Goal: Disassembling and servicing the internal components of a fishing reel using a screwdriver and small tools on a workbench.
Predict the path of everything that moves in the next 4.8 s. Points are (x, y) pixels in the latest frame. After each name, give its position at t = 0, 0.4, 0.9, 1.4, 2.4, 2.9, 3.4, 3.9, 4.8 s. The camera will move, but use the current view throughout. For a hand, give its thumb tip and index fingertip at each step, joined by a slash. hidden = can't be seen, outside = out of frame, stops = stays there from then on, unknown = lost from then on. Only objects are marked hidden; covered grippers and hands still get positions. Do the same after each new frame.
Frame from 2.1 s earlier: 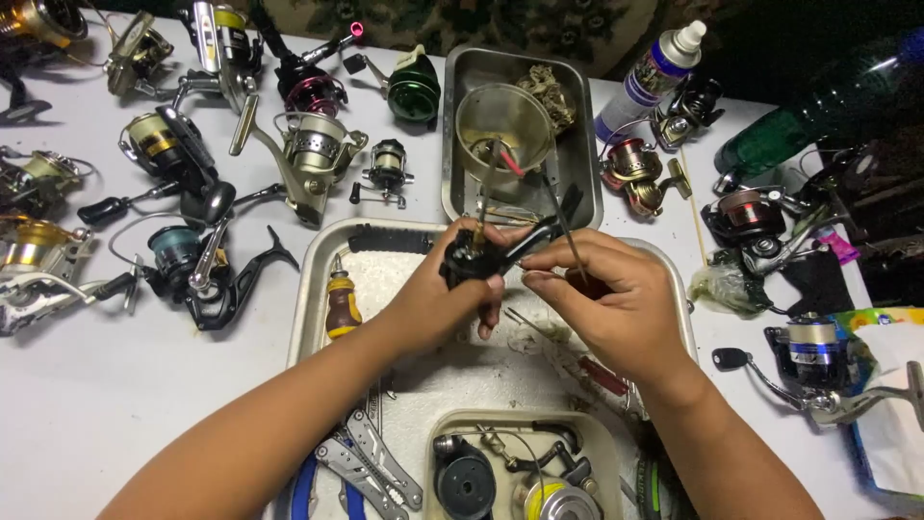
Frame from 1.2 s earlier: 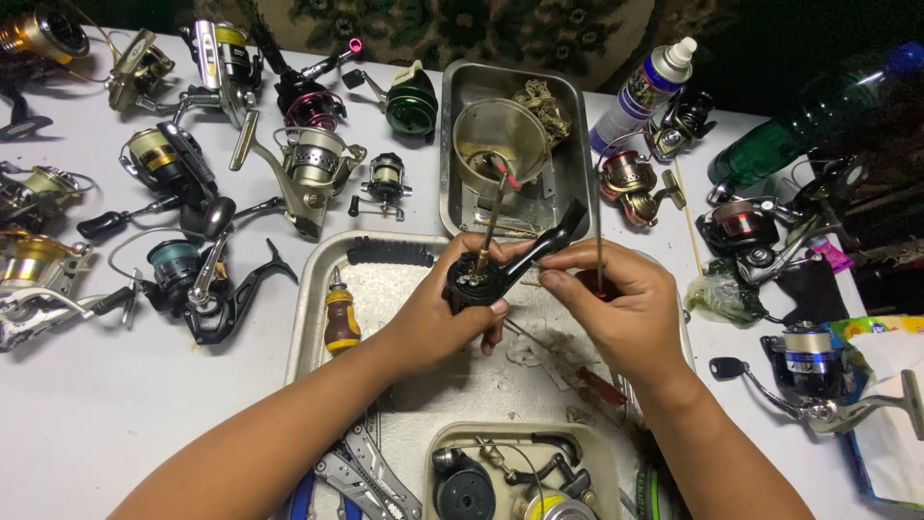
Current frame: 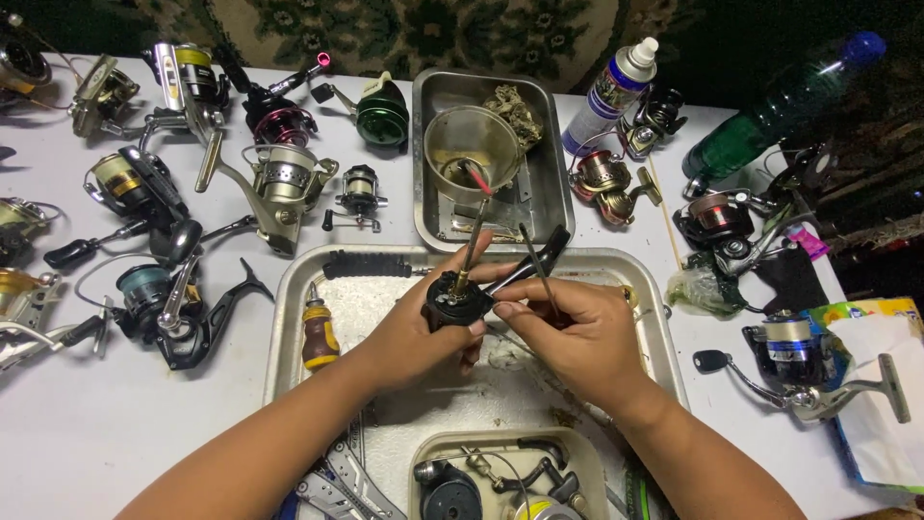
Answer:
black fishing reel body: (459, 300) (459, 303) (457, 306) (457, 306) (437, 273) (422, 265) (419, 266) (417, 268) (415, 274)
long screwdriver with bright red handle: (546, 282) (540, 285) (545, 284) (546, 283) (586, 257) (582, 313) (557, 323) stops
left hand: (481, 327)/(489, 233) (481, 328)/(490, 234) (488, 331)/(497, 249) (488, 332)/(496, 252) (460, 294)/(472, 262) (458, 280)/(452, 257) (459, 279)/(446, 261) stops
right hand: (504, 304)/(499, 294) (497, 311)/(491, 299) (498, 307)/(495, 293) (497, 309)/(495, 295) (573, 280)/(550, 226) (596, 340)/(600, 327) (587, 347)/(587, 337) (585, 350)/(585, 342) (587, 356)/(581, 344)

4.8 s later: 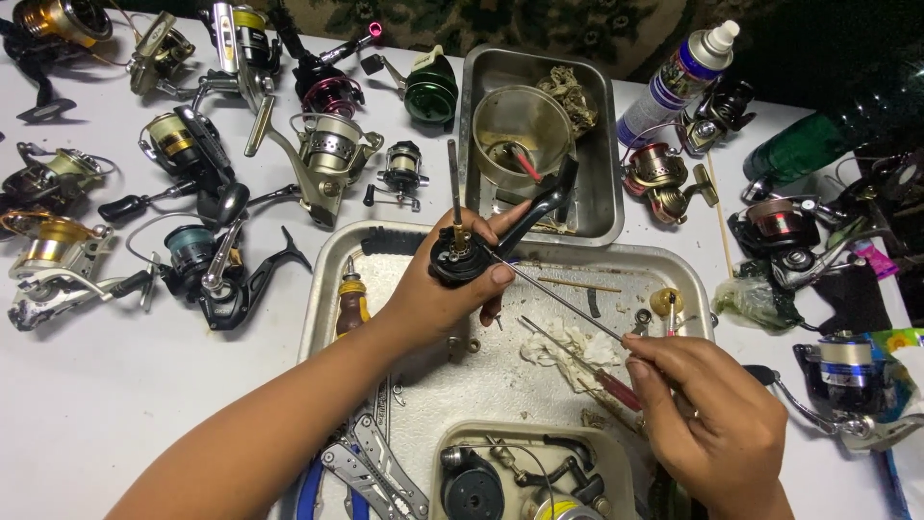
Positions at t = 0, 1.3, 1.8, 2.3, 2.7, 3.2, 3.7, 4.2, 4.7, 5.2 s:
black fishing reel body: (462, 257) (464, 260) (470, 263) (467, 262) (467, 262) (470, 267) (470, 267) (471, 267) (477, 269) (478, 273)
long screwdriver with bright red handle: (603, 328) (623, 324) (627, 320) (620, 322) (621, 320) (623, 322) (621, 322) (618, 324) (616, 330) (621, 340)
left hand: (511, 272)/(490, 247) (516, 274)/(490, 238) (519, 276)/(494, 239) (517, 277)/(489, 237) (515, 278)/(486, 238) (519, 282)/(487, 243) (519, 280)/(487, 242) (518, 281)/(489, 241) (525, 289)/(494, 249) (527, 298)/(499, 252)
right hand: (636, 360)/(631, 347) (663, 364)/(691, 344) (670, 345)/(682, 342) (678, 347)/(666, 342) (668, 350)/(673, 337) (669, 346)/(663, 336) (679, 346)/(660, 338) (665, 346)/(650, 343) (667, 350)/(631, 351) (659, 376)/(662, 357)

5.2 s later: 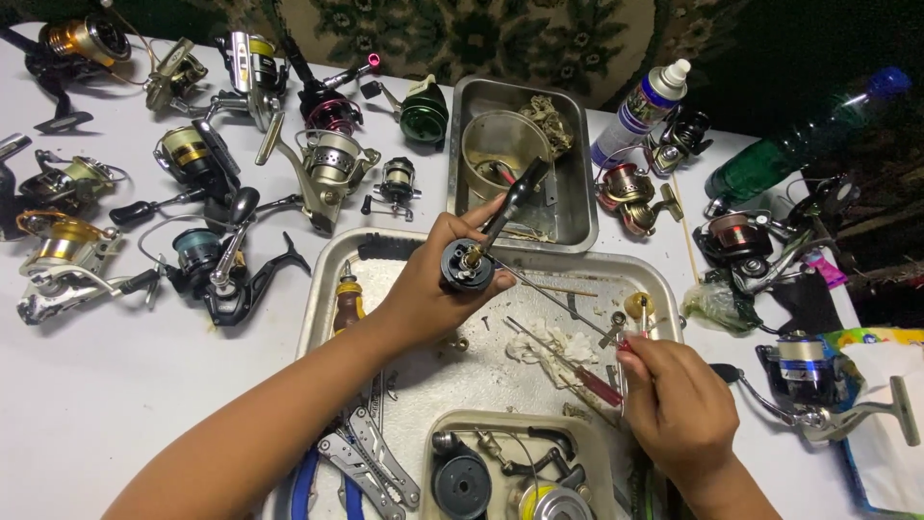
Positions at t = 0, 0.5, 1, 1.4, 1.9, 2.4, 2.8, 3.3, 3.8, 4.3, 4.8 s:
long screwdriver with bright red handle: (595, 326) (576, 321) (581, 322) (582, 322) (575, 312) (567, 310) (579, 325) (576, 314) (589, 317) (590, 317) (585, 306)
right hand: (628, 357)/(630, 341) (609, 360)/(600, 330) (608, 359)/(608, 334) (614, 349)/(590, 334) (609, 355)/(593, 328) (596, 357)/(587, 327) (601, 345)/(597, 339) (585, 365)/(586, 332) (598, 349)/(592, 325) (598, 350)/(582, 322) (579, 341)/(575, 326)

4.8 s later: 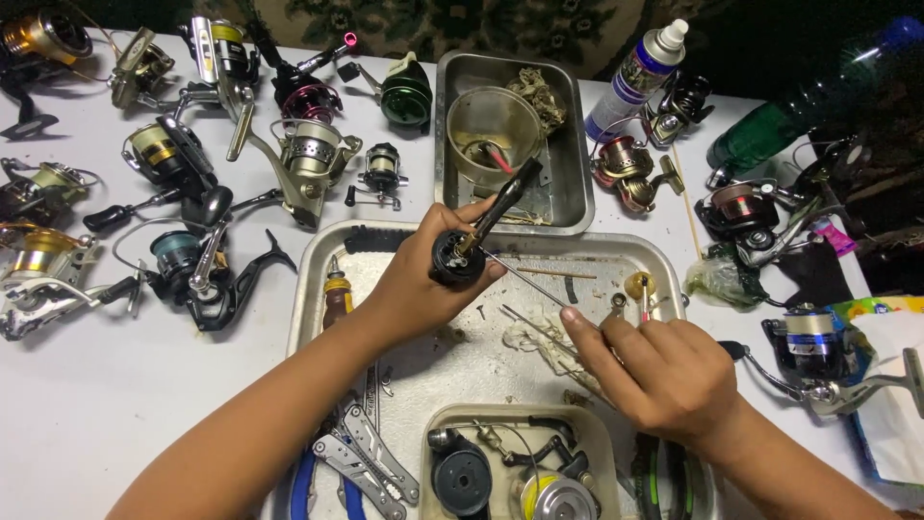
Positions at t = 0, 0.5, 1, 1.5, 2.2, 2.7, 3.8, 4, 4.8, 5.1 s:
black fishing reel body: (459, 256) (456, 254) (420, 219) (414, 220) (418, 219) (418, 226) (426, 234) (426, 234) (434, 243) (435, 246)
long screwdriver with bright red handle: (567, 308) (572, 310) (660, 359) (609, 363) (548, 368) stops
screwdriver with dark red handle: (572, 355) (572, 355) (572, 355) (580, 355) (622, 342) (607, 272) (549, 298) (550, 298) (568, 299) (568, 306)
left hand: (503, 272)/(470, 245) (501, 274)/(472, 237) (469, 223)/(433, 200) (457, 217)/(428, 196) (383, 193)/(426, 186) (458, 236)/(462, 196) (471, 250)/(465, 222) (472, 250)/(468, 217) (484, 259)/(481, 221) (486, 266)/(481, 224)
right hand: (574, 330)/(569, 315) (590, 327)/(562, 306) (672, 374)/(647, 326) (597, 406)/(595, 378) (641, 355)/(620, 332) (604, 301)/(607, 268) (559, 320)/(554, 296) (562, 322)/(555, 297) (582, 316)/(588, 305) (579, 327)/(586, 308)

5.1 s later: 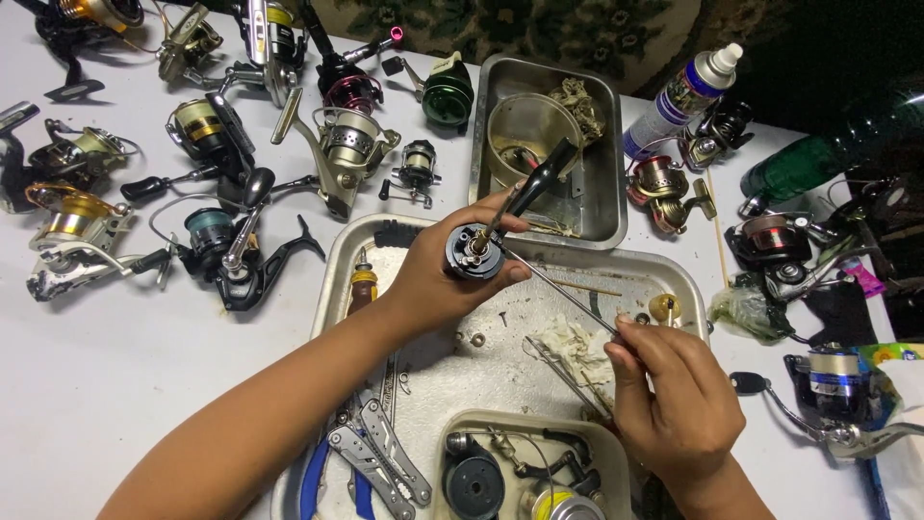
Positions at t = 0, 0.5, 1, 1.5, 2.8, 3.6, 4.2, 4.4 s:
black fishing reel body: (475, 250) (476, 246) (481, 258) (489, 267) (495, 273) (490, 263) (491, 256) (492, 256)
screwdriver with dark red handle: (603, 324) (590, 315) (583, 320) (583, 326) (579, 326) (573, 317) (568, 298) (576, 310)
left hand: (526, 275)/(523, 232) (524, 268)/(521, 229) (531, 289)/(531, 242) (533, 299)/(527, 254) (541, 308)/(534, 264) (536, 292)/(525, 249) (534, 285)/(521, 240) (539, 277)/(518, 244)
right hand: (614, 347)/(623, 328) (584, 347)/(593, 302) (593, 356)/(587, 318) (613, 356)/(588, 330) (590, 347)/(576, 318) (580, 332)/(558, 304) (577, 326)/(565, 299) (582, 329)/(565, 295)

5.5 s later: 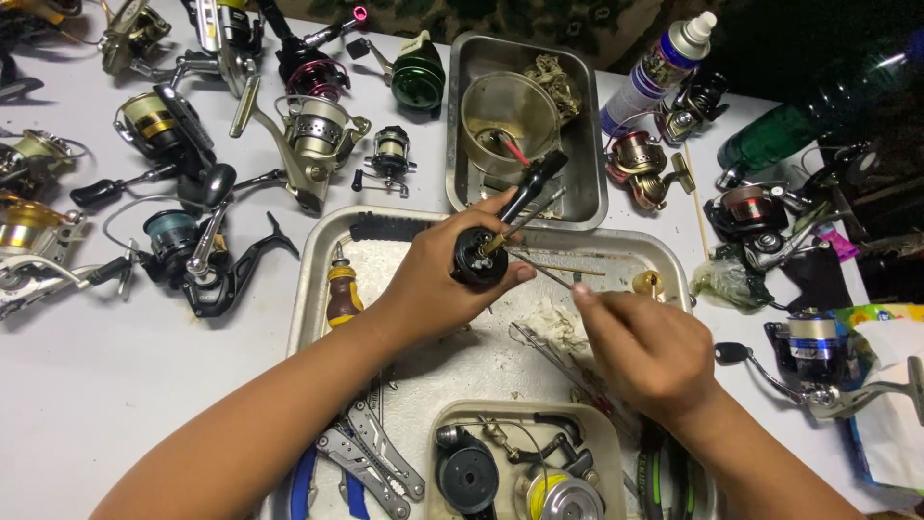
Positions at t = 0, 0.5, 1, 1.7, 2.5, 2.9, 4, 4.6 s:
black fishing reel body: (481, 256) (485, 269) (485, 265) (491, 276) (485, 281) (475, 269) (457, 260) (464, 272)
screwdriver with dark red handle: (577, 290) (573, 311) (570, 295) (573, 300) (565, 313) (571, 311) (561, 292) (561, 304)
left hand: (531, 270)/(507, 240) (539, 284)/(517, 251) (537, 281)/(516, 248) (541, 306)/(530, 258) (534, 308)/(526, 264) (529, 294)/(511, 254) (512, 279)/(492, 233) (519, 294)/(506, 249)
right hand: (588, 299)/(579, 301) (591, 318)/(557, 303) (598, 308)/(567, 293) (601, 320)/(573, 296) (576, 337)/(560, 308) (570, 319)/(562, 308) (564, 308)/(540, 282) (575, 310)/(539, 292)

